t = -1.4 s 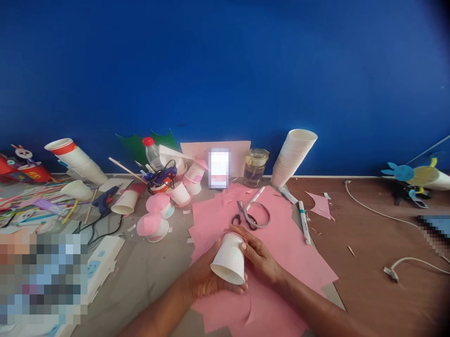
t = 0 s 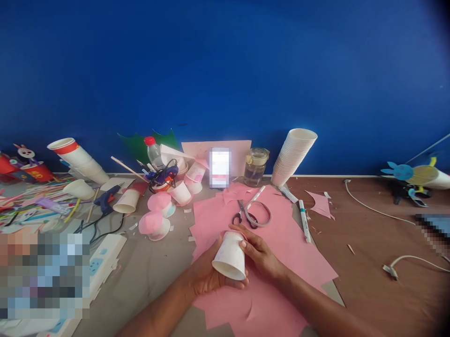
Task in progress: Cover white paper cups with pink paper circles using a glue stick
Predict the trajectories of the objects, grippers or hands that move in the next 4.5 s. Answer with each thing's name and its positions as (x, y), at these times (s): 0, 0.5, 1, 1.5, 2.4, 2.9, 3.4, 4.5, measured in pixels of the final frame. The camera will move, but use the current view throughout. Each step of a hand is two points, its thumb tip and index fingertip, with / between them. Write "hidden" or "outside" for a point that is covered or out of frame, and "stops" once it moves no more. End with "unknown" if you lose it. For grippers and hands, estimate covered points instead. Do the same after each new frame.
white paper cup with pink paper top: (230, 255) (230, 254) (220, 242) (149, 203) (149, 222) (152, 220) (150, 219) hidden
left hand: (220, 232)/(246, 260) (219, 237)/(241, 248) (210, 243)/(220, 226) (145, 209)/(143, 197) (147, 218)/(139, 207) (150, 220)/(145, 213) (146, 220)/(142, 214) (129, 210)/(137, 208)
right hand: (239, 241)/(229, 228) (252, 235)/(247, 212) (239, 242)/(229, 236) (245, 249)/(232, 244) (247, 247)/(237, 244) stops

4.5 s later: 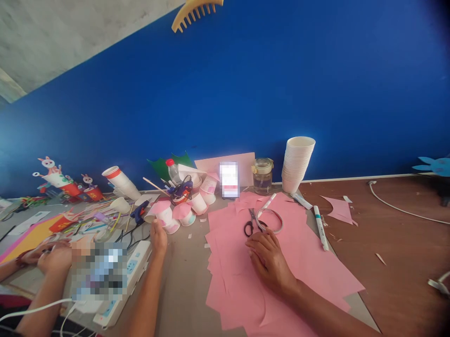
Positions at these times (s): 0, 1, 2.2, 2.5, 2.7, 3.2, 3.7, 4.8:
white paper cup with pink paper top: hidden hidden (151, 197) (154, 201) (156, 204) (155, 198) (157, 201) (161, 215)

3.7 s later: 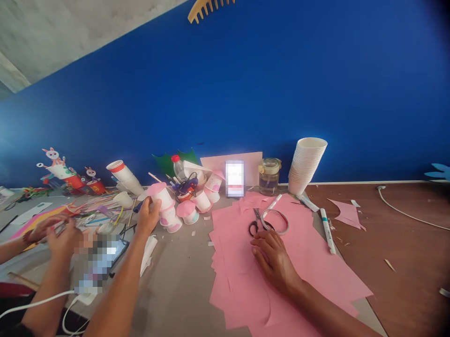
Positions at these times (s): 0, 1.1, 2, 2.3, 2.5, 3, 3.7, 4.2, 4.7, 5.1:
white paper cup with pink paper top: (162, 197) (166, 210) hidden hidden hidden (130, 194) (163, 199) (165, 205) stops
left hand: (159, 200)/(156, 195) (230, 237)/(234, 227) (155, 202)/(157, 205) (160, 202)/(163, 205) unknown

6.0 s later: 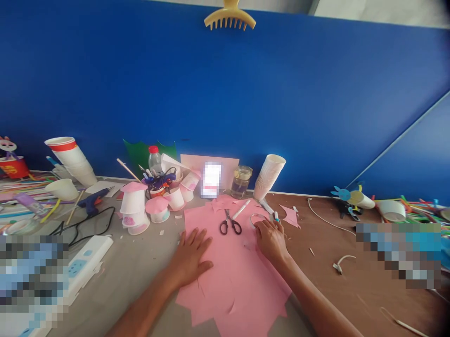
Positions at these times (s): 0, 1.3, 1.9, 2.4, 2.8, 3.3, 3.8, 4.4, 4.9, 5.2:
glue stick: (267, 207) (267, 207) (267, 207) (267, 207) (267, 207) (265, 203) (255, 212) (223, 232) (225, 236) (223, 237)
right hand: (260, 228)/(255, 229) (253, 219)/(247, 222) (240, 225)/(237, 224) (269, 213)/(264, 205) (268, 214)/(262, 214) (267, 208)/(263, 199) (256, 218)/(256, 217) (245, 219)/(240, 225) (235, 231)/(235, 225) (240, 225)/(235, 222)

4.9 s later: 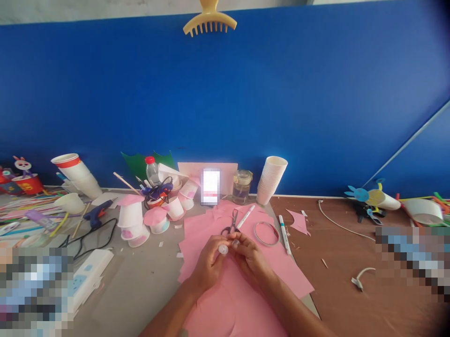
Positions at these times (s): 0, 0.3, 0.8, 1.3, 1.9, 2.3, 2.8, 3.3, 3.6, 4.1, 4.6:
glue stick: (224, 249) (222, 249) (227, 245) (227, 247) (225, 248) (210, 245) (192, 242) (175, 239) stops
black-handled scissors: (232, 227) (232, 227) (232, 227) (232, 227) (232, 227) (232, 227) (235, 231) (239, 233) (236, 235) (232, 239) (233, 239)
left hand: (223, 250)/(230, 245) (222, 252)/(227, 250) (223, 251)/(229, 245) (222, 253)/(230, 245) (229, 259)/(235, 238) (215, 246)/(221, 230) (183, 229)/(186, 217) (206, 237)/(206, 237) (213, 249)/(210, 243) (216, 263)/(211, 251) (213, 259)/(214, 249)
right hand: (233, 243)/(234, 237) (238, 237)/(234, 233) (235, 240)/(234, 235) (233, 248)/(223, 240) (231, 249)/(228, 227) (234, 246)/(234, 225) (234, 243)/(232, 246) (238, 241)/(242, 239) (245, 242)/(239, 240) (249, 244)/(240, 242) (235, 246)/(240, 242)

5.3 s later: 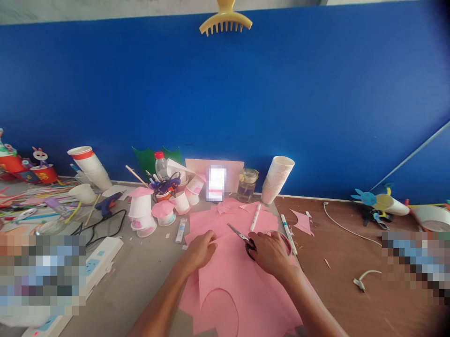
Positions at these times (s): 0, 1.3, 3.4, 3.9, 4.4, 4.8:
black-handled scissors: (245, 240) (254, 222) (278, 220) (279, 220) (235, 270) (224, 266)
pink paper sheet with round cutout: (234, 265) (233, 258) hidden (228, 204) (224, 203) (214, 207)
left hand: (213, 243)/(215, 245) (210, 233)/(215, 224) unknown
right hand: (254, 246)/(253, 247) (254, 230)/(252, 220) (273, 222)/(275, 213) (272, 222)/(274, 215) (234, 273)/(228, 251) (228, 281)/(223, 275)

